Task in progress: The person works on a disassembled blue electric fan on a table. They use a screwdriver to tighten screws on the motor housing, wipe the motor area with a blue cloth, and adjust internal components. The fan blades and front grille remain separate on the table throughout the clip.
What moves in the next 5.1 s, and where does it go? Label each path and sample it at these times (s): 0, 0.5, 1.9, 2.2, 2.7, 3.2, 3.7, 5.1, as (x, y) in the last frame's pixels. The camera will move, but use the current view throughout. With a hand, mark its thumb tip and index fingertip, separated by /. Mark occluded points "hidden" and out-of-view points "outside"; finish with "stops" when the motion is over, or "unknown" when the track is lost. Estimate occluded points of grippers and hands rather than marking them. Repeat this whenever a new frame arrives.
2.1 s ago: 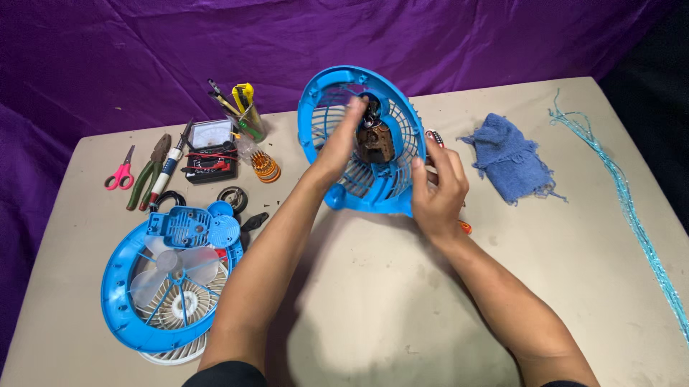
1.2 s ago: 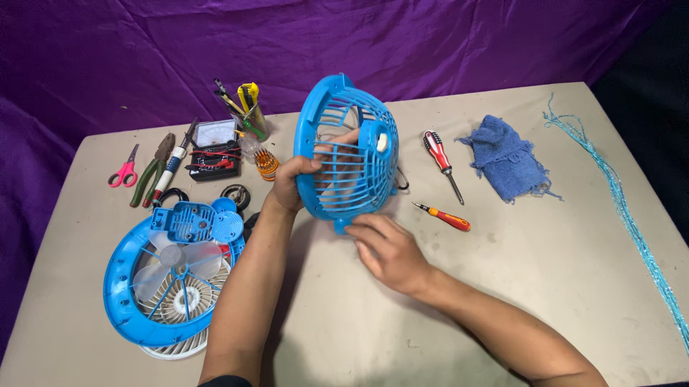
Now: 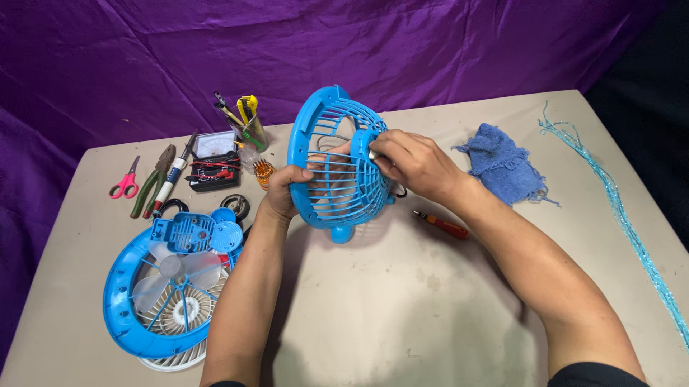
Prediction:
blue fan rear grille housing with motor: (339, 161) (336, 161) (334, 157) (335, 156) (375, 166) (376, 174) (385, 182) (379, 187)
small white knob: (374, 154) (372, 156) (408, 155) (412, 180) hidden hidden hidden hidden
left hand: (305, 177)/(346, 151) (302, 174)/(342, 152) (295, 169)/(334, 152) (295, 170)/(342, 145) (379, 184)/(400, 156) (418, 158)/(402, 153) (372, 144)/(378, 140) (391, 170)/(390, 155)
right hand: (376, 163)/(374, 149) (374, 163)/(370, 148) (407, 157)/(407, 150) (411, 183)/(412, 174) (413, 157)/(402, 139) (407, 135)/(389, 140) (413, 138)/(398, 140) (393, 139)/(381, 145)

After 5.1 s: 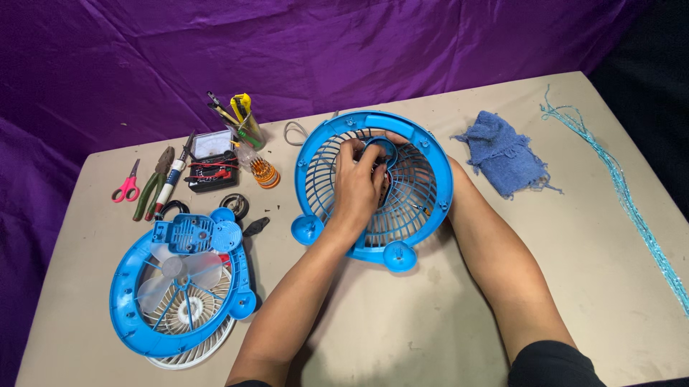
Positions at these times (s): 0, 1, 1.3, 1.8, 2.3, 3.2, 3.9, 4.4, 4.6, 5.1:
blue fan rear grille housing with motor: (374, 185) (373, 185) (377, 182) (373, 181) (373, 174) (352, 165) (369, 172) stops
blue cloth: (504, 154) (504, 154) (504, 154) (504, 154) (504, 154) (500, 139) (485, 155) (492, 165) (438, 164) (441, 168)
small black rotary switch: (377, 156) (378, 167) (380, 169) (376, 166) (376, 158) (358, 151) (370, 157) stops
left hand: (384, 167)/(382, 152) (382, 179)/(378, 169) (386, 190)/(382, 164) (385, 201)/(379, 164) (384, 193)/(378, 156) (377, 185)/(359, 151) (380, 191)/(373, 155) (371, 190)/(376, 158) (372, 189)/(373, 158) (368, 193)/(372, 160)
right hand: (386, 134)/(374, 141) (387, 132)/(374, 137) (390, 135)/(372, 142) (386, 129)/(370, 136) (417, 108)/(413, 102) (513, 117)/(517, 115) (484, 135)/(495, 127) (425, 152)/(422, 139) (387, 163)/(381, 150) (392, 169)/(392, 157)

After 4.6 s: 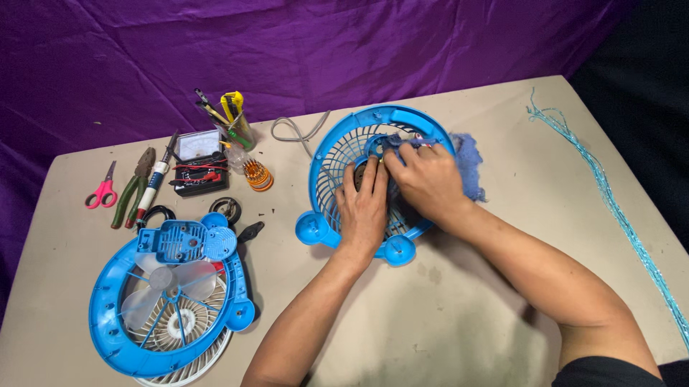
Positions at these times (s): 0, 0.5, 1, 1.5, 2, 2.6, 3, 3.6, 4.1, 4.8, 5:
blue cloth: (461, 168) (453, 173) (456, 179) (455, 181) (433, 210) (445, 206) (433, 210) (440, 234) (427, 230) (419, 227) (422, 227)
right hand: (398, 166)/(392, 153) (399, 172)/(397, 160) (396, 172)/(399, 163) (397, 169)/(398, 160) (392, 169)/(373, 150) (395, 167)/(391, 156) (396, 170)/(388, 157) (402, 178)/(397, 168) (394, 165)/(391, 156) (382, 163)/(378, 153) (383, 163)/(373, 152)

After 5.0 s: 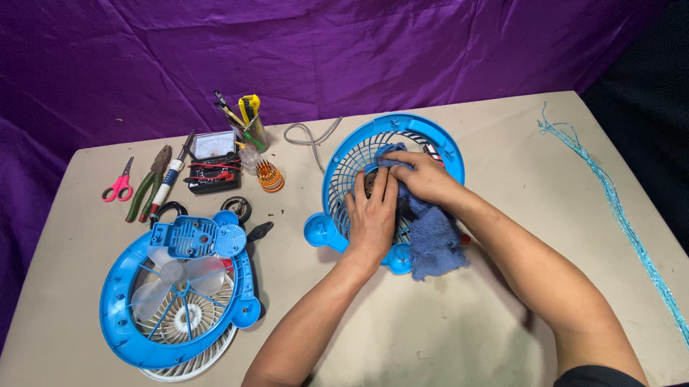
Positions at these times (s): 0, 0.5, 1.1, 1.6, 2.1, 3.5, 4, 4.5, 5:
blue cloth: (430, 229) (430, 231) (496, 199) (491, 221) (451, 210) (421, 223) (419, 227) (417, 226) (544, 178)
right hand: (393, 167)/(384, 156) (398, 169)/(384, 159) (506, 131)/(520, 125) (489, 187)/(500, 174) (445, 170)/(455, 165) (407, 165)/(394, 152) (405, 173)/(395, 155) (412, 177)/(404, 161) (576, 120)/(578, 107)

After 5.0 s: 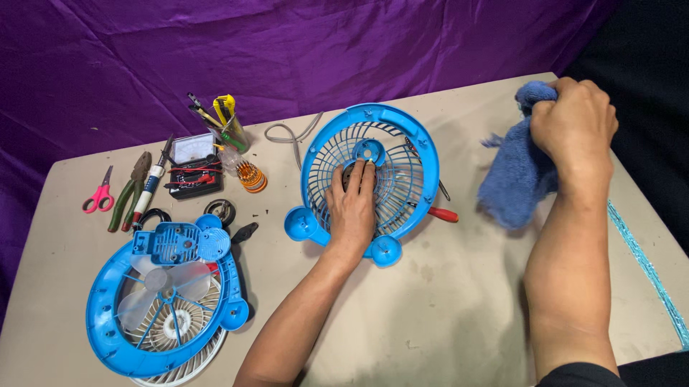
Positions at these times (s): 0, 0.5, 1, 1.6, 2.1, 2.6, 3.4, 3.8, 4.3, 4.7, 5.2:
blue cloth: (519, 163) (490, 178) stops
left hand: (362, 199)/(370, 164) (371, 198)/(366, 163) (369, 198)/(360, 161) (371, 202)/(355, 166) (372, 205)/(358, 167) (372, 208)/(366, 170) (371, 208)/(363, 166) (372, 210)/(364, 171) (370, 210)/(362, 171) (370, 209)/(362, 170) (367, 205)/(355, 165)
right hand: (546, 103)/(548, 90) (404, 171)/(403, 158) (373, 163)/(372, 160) (388, 165)/(381, 159) (375, 165)/(372, 154) (378, 161)/(379, 158) (377, 164)/(378, 160) (376, 166)/(378, 165) (389, 163)/(386, 150) (411, 152)/(415, 132) (391, 146)/(396, 125)

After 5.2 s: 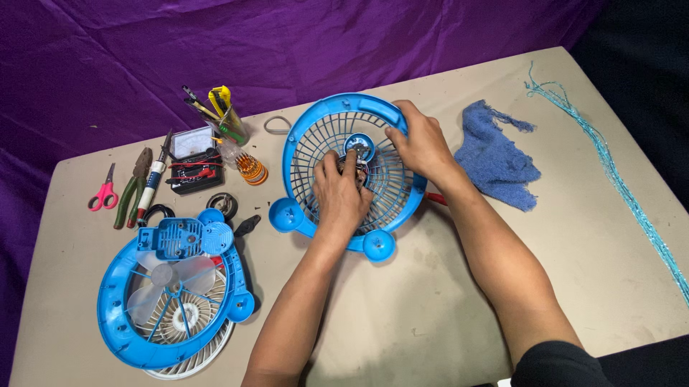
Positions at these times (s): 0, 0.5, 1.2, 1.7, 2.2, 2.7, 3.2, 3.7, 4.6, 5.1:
blue fan rear grille housing with motor: (354, 170) (345, 161) (341, 161) (340, 165) (339, 164) (340, 162) (340, 164) (344, 163) (343, 160) (327, 159)
left hand: (365, 193)/(351, 151) (357, 188)/(346, 154) (356, 192)/(345, 160) (353, 193)/(342, 155) (354, 194)/(342, 159) (354, 193)/(344, 158) (356, 195)/(349, 159) (357, 193)/(351, 158) (355, 185)/(351, 153) (339, 178)/(331, 159)
right hand: (389, 131)/(394, 109) (384, 120)/(384, 101) (369, 155)/(374, 155) (366, 159)/(370, 161) (365, 151)/(354, 149) (366, 156)/(363, 158) (364, 159)/(361, 158) (402, 105)/(389, 94) (411, 161)/(406, 152) (293, 141)/(289, 134)

